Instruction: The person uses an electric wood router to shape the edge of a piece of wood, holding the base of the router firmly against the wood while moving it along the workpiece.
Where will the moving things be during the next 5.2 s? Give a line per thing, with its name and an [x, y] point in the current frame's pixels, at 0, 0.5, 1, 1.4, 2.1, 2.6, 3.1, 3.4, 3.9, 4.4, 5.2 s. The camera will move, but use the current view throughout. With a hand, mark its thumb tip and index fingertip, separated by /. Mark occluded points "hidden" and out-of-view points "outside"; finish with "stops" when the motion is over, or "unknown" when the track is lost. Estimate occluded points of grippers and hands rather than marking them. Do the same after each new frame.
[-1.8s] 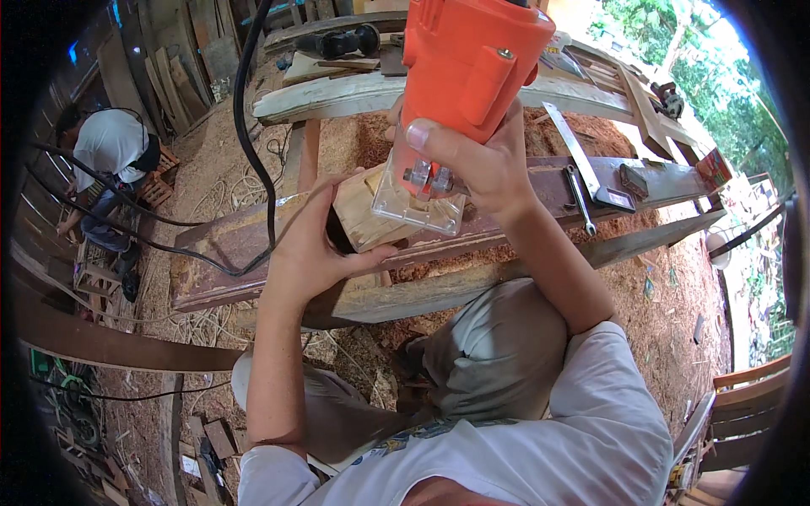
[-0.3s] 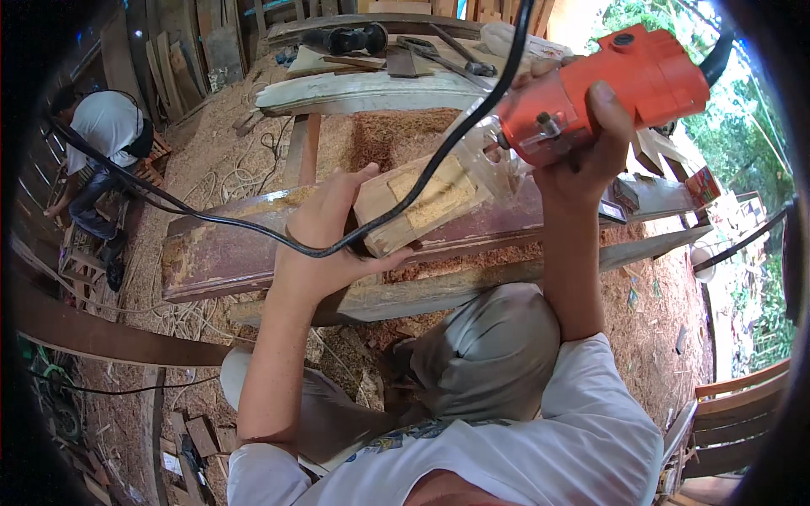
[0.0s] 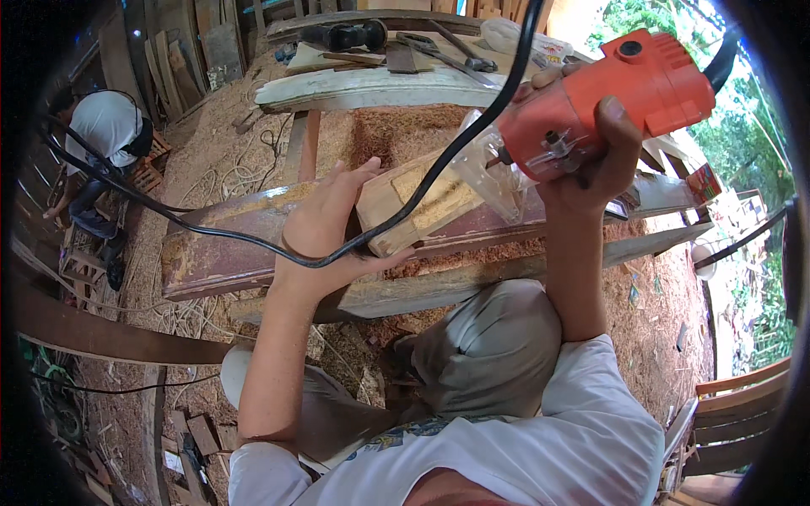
orange electric wood router: [585, 114] [542, 104] [517, 101] [515, 101] [509, 99] [514, 103] [517, 105] [518, 105] [517, 106] [519, 104] [524, 106]
light wooden block with recess: [415, 202] [404, 200] stops
right hand: [608, 101]/[570, 64] [504, 123]/[489, 82] [469, 129]/[456, 87] [471, 128]/[459, 85] [464, 132]/[452, 90] [471, 135]/[459, 95] [473, 138]/[462, 100] [475, 138]/[462, 100] [474, 141]/[461, 100] [478, 136]/[463, 99] [478, 135]/[467, 95]

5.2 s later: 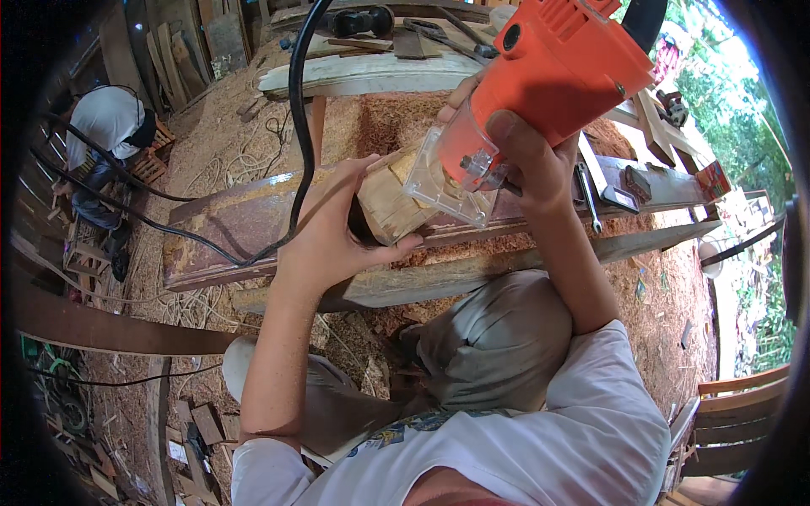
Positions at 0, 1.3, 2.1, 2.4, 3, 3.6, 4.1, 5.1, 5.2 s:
orange electric wood router: [538, 91] [522, 84] [531, 90] [530, 93] [527, 86] [528, 86] [533, 89] [526, 86] [525, 86]
right hand: [491, 120]/[479, 79] [474, 96]/[475, 83] [491, 114]/[484, 74] [488, 116]/[483, 84] [483, 98]/[483, 82] [488, 105]/[477, 67] [490, 103]/[493, 92] [482, 95]/[484, 75] [480, 93]/[482, 69]

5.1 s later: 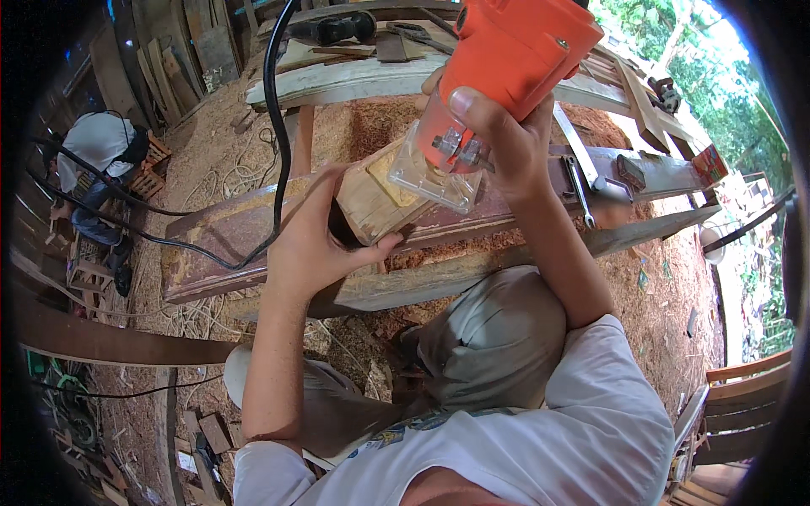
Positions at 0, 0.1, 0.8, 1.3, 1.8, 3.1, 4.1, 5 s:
left hand: [398, 238]/[353, 163] [397, 237]/[351, 164] [392, 235]/[342, 163] [393, 238]/[339, 165] [392, 237]/[339, 166] [393, 237]/[337, 162] [393, 239]/[337, 163] [396, 236]/[346, 160]
right hand: [451, 94]/[454, 73] [449, 93]/[451, 68] [456, 101]/[455, 84] [460, 97]/[459, 67] [461, 104]/[466, 61] [454, 92]/[462, 79] [442, 89]/[448, 80] [432, 88]/[437, 81]

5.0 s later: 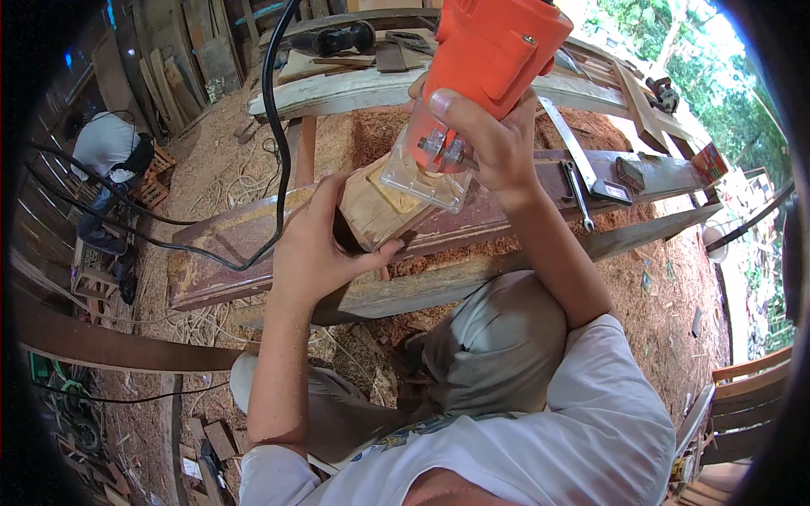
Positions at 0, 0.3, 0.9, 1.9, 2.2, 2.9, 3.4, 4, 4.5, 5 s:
orange electric wood router: [477, 82] [473, 82] [468, 78] [455, 73] [452, 71] [446, 67] [442, 66] [436, 63] [433, 63] [430, 62]
right hand: [429, 99]/[433, 91] [427, 94]/[432, 79] [417, 97]/[424, 85] [405, 95]/[409, 65] [405, 90]/[401, 51] [405, 86]/[402, 56] [395, 83]/[396, 49] [389, 83]/[389, 41] stops

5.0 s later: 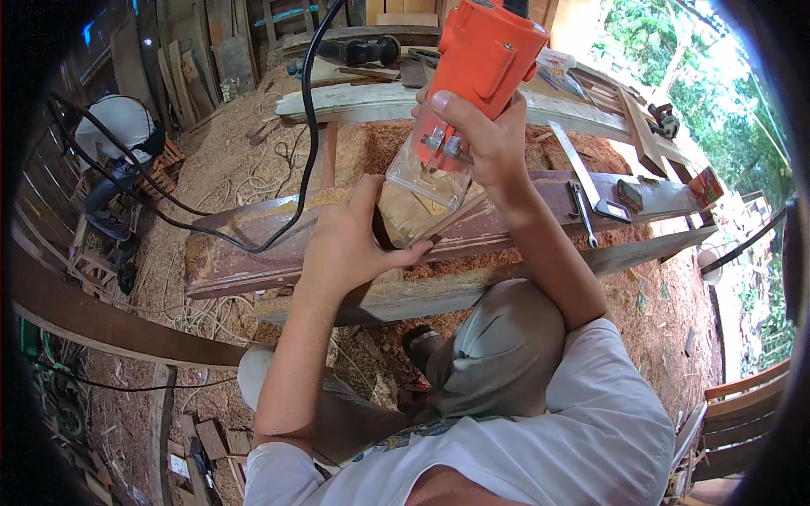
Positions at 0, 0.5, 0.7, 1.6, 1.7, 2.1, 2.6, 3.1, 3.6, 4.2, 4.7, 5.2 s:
orange electric wood router: [472, 85] [471, 85] [473, 86] [474, 94] [473, 95] [473, 97] [477, 100] [476, 104] [478, 106] [478, 110] stops
right hand: [434, 95]/[433, 58] [432, 95]/[432, 55] [433, 96]/[431, 57] [432, 107]/[432, 60] [432, 108]/[432, 60] [440, 107]/[432, 87] [442, 112]/[436, 91] [442, 120]/[433, 100] [435, 123]/[434, 89] [442, 126]/[435, 102] [436, 134]/[431, 90] [434, 140]/[432, 98]

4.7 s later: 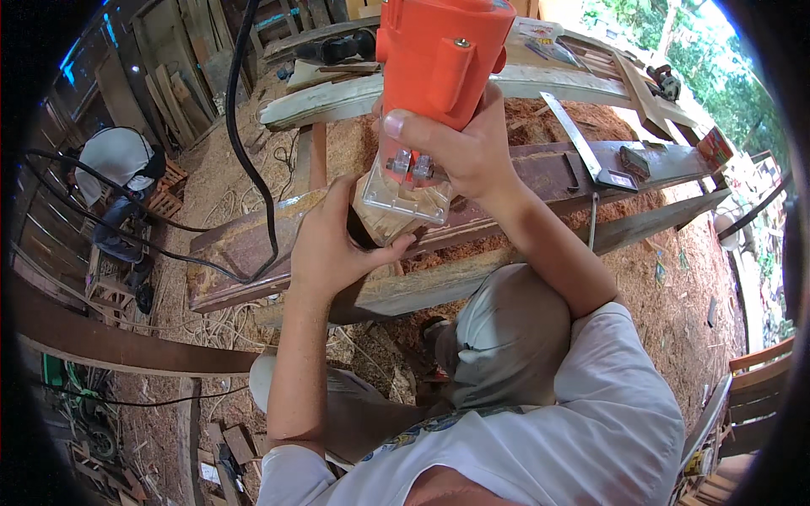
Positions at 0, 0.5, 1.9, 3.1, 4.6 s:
orange electric wood router: [432, 94] [431, 96] [434, 106] stops
right hand: [385, 125]/[381, 79] [384, 131]/[383, 87] [385, 142]/[391, 112] [389, 148]/[385, 113] [386, 146]/[394, 116]

